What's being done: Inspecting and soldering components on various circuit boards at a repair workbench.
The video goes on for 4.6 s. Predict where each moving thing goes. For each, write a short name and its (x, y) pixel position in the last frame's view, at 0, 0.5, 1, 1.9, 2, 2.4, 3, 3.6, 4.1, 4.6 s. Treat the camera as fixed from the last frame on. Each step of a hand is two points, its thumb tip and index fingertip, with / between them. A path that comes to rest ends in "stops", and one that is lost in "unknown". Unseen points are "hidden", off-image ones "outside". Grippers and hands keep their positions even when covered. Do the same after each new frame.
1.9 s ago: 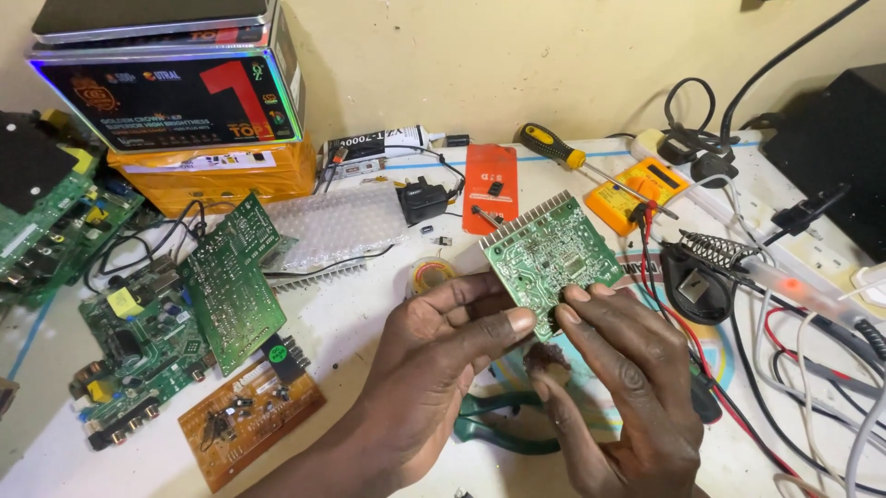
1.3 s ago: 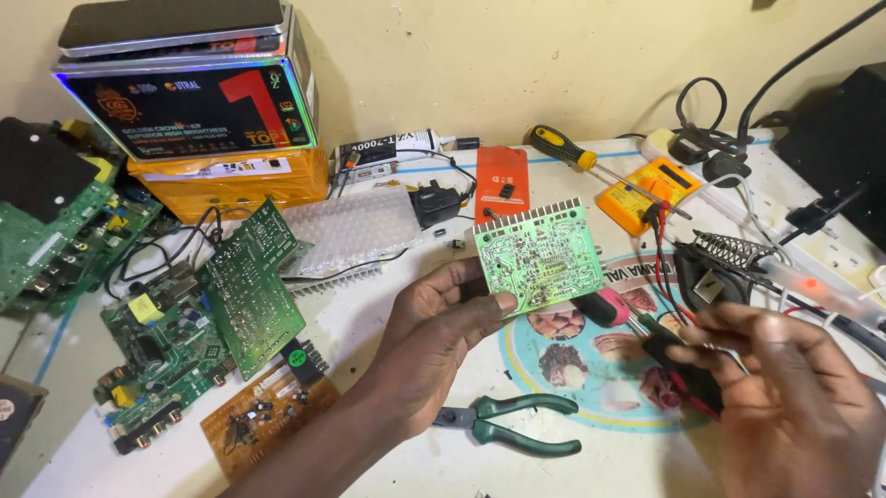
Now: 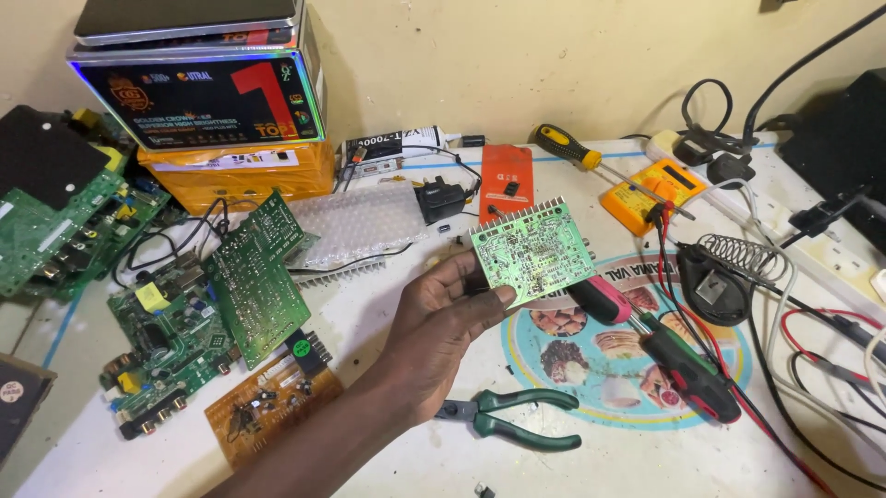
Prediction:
small green circuit board with heatsink: (533, 255) (534, 268) (541, 262) (548, 263) (547, 263) (548, 264) (544, 262) (543, 256) (535, 244) (527, 237)
soldering iron with translucent handle: hidden (675, 362) (676, 389) (652, 381) (649, 379) (645, 382) (660, 373) (668, 365) (674, 370) (666, 368)
left hand: (511, 293)/(510, 255) (510, 297)/(510, 274) (516, 297)/(513, 282) (529, 306)/(534, 271) (526, 306)/(531, 271) (527, 307)/(528, 274) (522, 303)/(521, 273) (523, 302)/(520, 271) (516, 294)/(510, 261) (515, 292)/(506, 255)

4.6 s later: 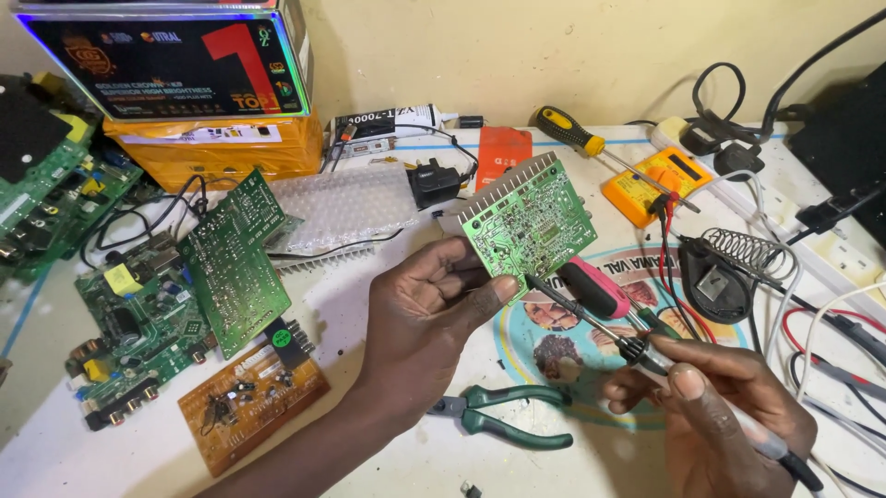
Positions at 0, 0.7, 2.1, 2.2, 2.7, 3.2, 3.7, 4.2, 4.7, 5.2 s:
small green circuit board with heatsink: (527, 225) (528, 268) (520, 272) stops
soldering iron with translucent handle: (670, 369) (689, 356) (601, 346) (594, 343) (641, 358) (621, 374) (618, 376) (615, 377) (618, 371) (616, 368)
yellow solder wire spool: (436, 257) (436, 257) (473, 331) (476, 332) (444, 311) (447, 316) (445, 320) (441, 318) (426, 306) (434, 310)
left hand: (513, 285)/(504, 244) (507, 299)/(493, 265) (528, 358)/(513, 330) (528, 361)/(514, 333) (468, 316)/(480, 299) (471, 317)/(482, 307) (470, 321)/(479, 309) (467, 318)/(477, 306) (460, 312)/(468, 297) (461, 315)/(473, 306)
right hand: (680, 374)/(666, 342) (701, 357)/(691, 330) (548, 367)/(565, 325) (550, 361)/(561, 329) (643, 366)/(647, 336) (623, 373)/(619, 357) (619, 377)/(617, 359) (618, 381)/(614, 362) (631, 376)/(620, 354) (626, 362)/(615, 347)

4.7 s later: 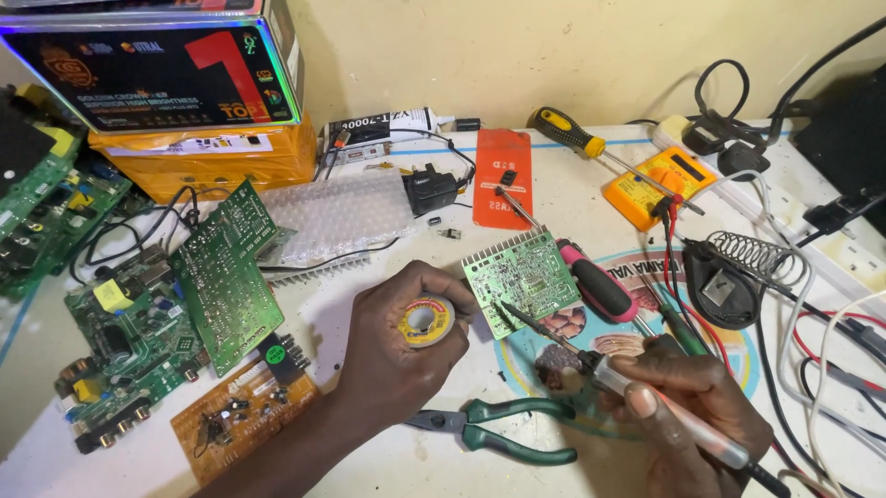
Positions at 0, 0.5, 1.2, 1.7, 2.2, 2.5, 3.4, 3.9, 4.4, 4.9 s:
soldering iron with translucent handle: (626, 386) (624, 382) (624, 380) (798, 347) (738, 330) (695, 332) (638, 345) stops
right hand: (640, 392)/(628, 368) (634, 376)/(622, 359) (637, 376)/(625, 356) (796, 331)/(785, 311) (718, 307)/(711, 295) (715, 334)/(695, 318) (642, 342)/(624, 331) stops

